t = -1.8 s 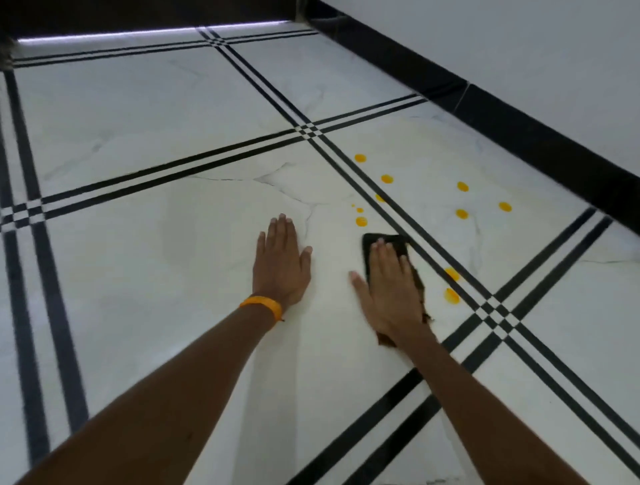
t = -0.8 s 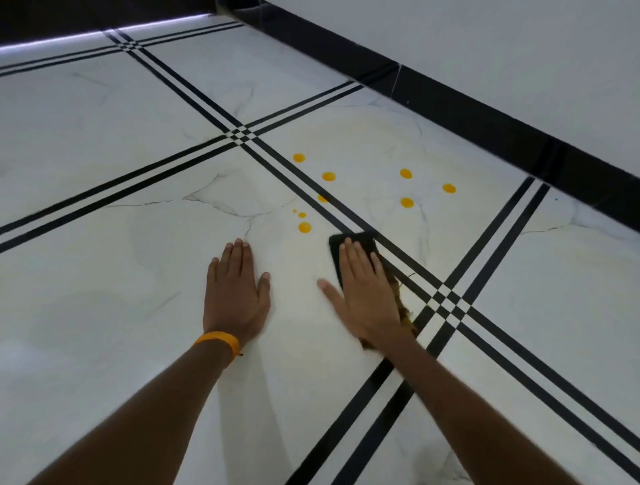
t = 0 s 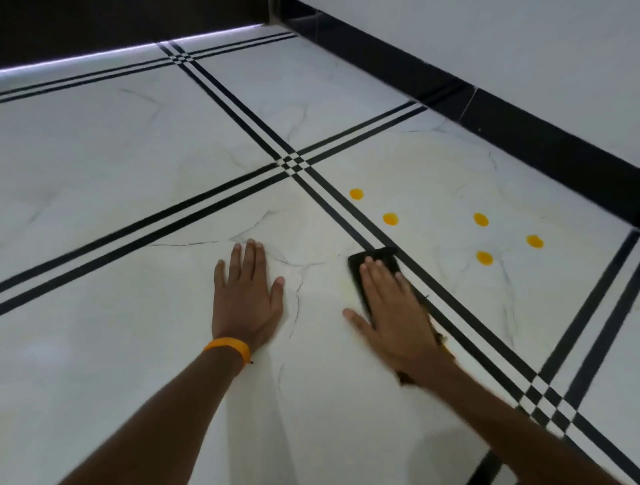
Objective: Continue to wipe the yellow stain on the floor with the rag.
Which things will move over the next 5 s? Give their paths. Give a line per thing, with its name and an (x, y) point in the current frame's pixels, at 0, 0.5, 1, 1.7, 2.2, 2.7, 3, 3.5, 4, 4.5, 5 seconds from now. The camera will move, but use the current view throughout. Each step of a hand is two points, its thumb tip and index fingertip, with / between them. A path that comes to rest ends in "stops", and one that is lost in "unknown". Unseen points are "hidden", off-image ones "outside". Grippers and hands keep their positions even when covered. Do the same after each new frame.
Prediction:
dark green and brown striped rag: (393, 308) (388, 250) (378, 209) (343, 223) (339, 242) (467, 310) (494, 339) (545, 251) (490, 228) (435, 217) (442, 245)
left hand: (278, 278)/(257, 245) (275, 276)/(256, 245) (274, 277)/(259, 245) (276, 275)/(261, 243) (276, 275)/(261, 244) (274, 277)/(260, 246) (341, 290)/(325, 254) (399, 270)/(381, 237) (386, 249)/(377, 220) stops
right hand: (352, 303)/(370, 264) (350, 237)/(374, 215) (338, 195)/(371, 182) (311, 224)/(312, 198) (300, 244)/(306, 212) (430, 299)/(442, 267) (452, 325)/(467, 285) (511, 222)/(548, 227) (454, 206)/(484, 198) (406, 206)/(421, 187) (416, 242)/(420, 218)

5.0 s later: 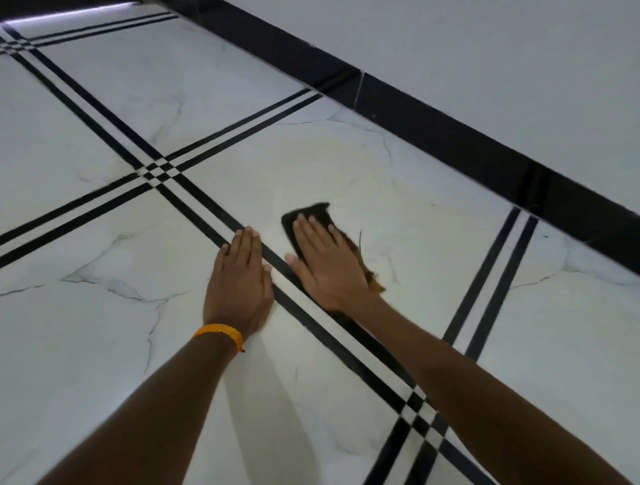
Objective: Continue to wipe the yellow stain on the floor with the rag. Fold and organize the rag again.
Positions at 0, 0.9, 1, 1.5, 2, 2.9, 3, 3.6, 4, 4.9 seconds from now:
dark green and brown striped rag: (325, 251) (377, 284) (350, 333) (283, 355) (248, 394) (249, 386) (249, 393) (208, 450) (140, 447) (57, 481)
left hand: (264, 262)/(254, 231) (256, 269)/(247, 239) (256, 280)/(241, 249) (169, 368)/(153, 321) (143, 367)/(138, 322) (127, 421)/(136, 369) (120, 417)/(129, 372) (139, 479)/(163, 370) (77, 431)/(112, 390) outside/(34, 384)
right hand: (292, 252)/(303, 222) (341, 268)/(366, 242) (307, 331)/(328, 284) (233, 364)/(251, 307) (244, 355)/(237, 334) (245, 374)/(265, 360) (242, 372)/(254, 368) (102, 386)/(90, 371) (186, 467)/(196, 419) (107, 439)/(101, 451)

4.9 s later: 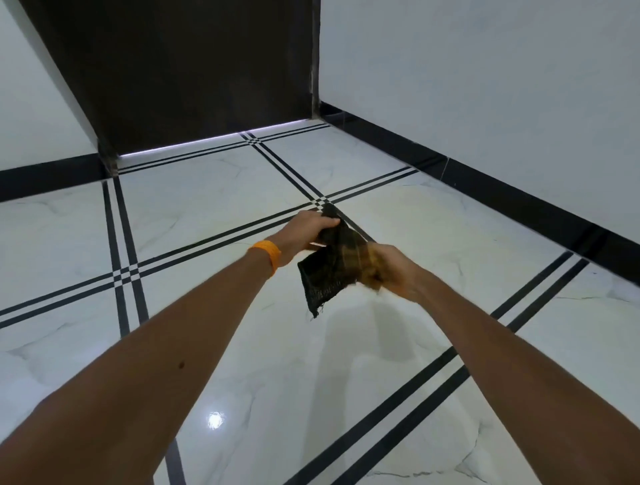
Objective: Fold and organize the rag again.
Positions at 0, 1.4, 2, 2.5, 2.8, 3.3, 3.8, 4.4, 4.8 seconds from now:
dark green and brown striped rag: (338, 260) (346, 254) (358, 257) (362, 253) (362, 263) (366, 246) (384, 248) (369, 248) (366, 251)
left hand: (338, 220)/(340, 230) (339, 238)/(340, 237) (319, 216)/(320, 209) (328, 246)/(334, 229) (330, 233)/(332, 227) (340, 196)/(344, 197) (361, 216)/(360, 207) (346, 236)/(343, 216) (337, 225)/(344, 212)
right hand: (354, 251)/(346, 260) (367, 225)/(381, 184) (386, 229)/(388, 218) (397, 249)/(395, 230) (396, 253)/(395, 244) (404, 229)/(392, 239) (419, 217)/(378, 235) (394, 234)/(384, 231) (402, 221)/(384, 243)

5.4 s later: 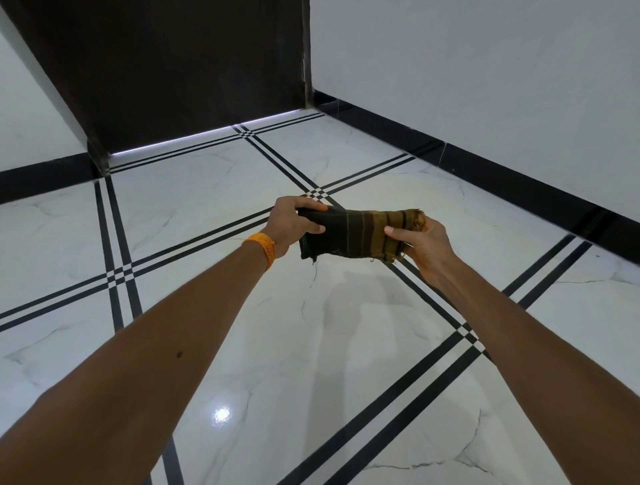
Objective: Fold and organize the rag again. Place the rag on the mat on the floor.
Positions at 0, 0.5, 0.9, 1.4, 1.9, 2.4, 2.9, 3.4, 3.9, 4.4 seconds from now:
dark green and brown striped rag: (360, 234) (361, 226) (365, 241) (363, 247) (364, 245) (353, 233) (401, 78) hidden hidden hidden
left hand: (322, 232)/(324, 211) (319, 214)/(322, 212) (364, 247)/(365, 241) (369, 225)/(372, 231) (357, 214)/(359, 214) (343, 209)/(346, 205) (331, 12)/(343, 77) unknown
right hand: (386, 233)/(390, 223) (382, 227)/(392, 214) (363, 207)/(366, 200) (388, 208)/(390, 225) (367, 218)/(362, 214) (355, 219)/(350, 210) (409, 25)/(401, 15) unknown

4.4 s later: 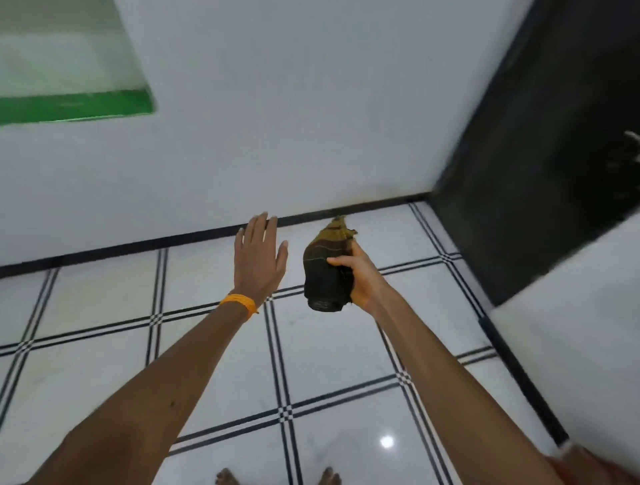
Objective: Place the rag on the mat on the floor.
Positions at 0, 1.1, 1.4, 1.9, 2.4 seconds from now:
dark green and brown striped rag: (329, 266) outside outside outside outside
left hand: (283, 242)/(273, 221) outside outside outside outside
right hand: (325, 263)/(325, 241) outside outside outside outside

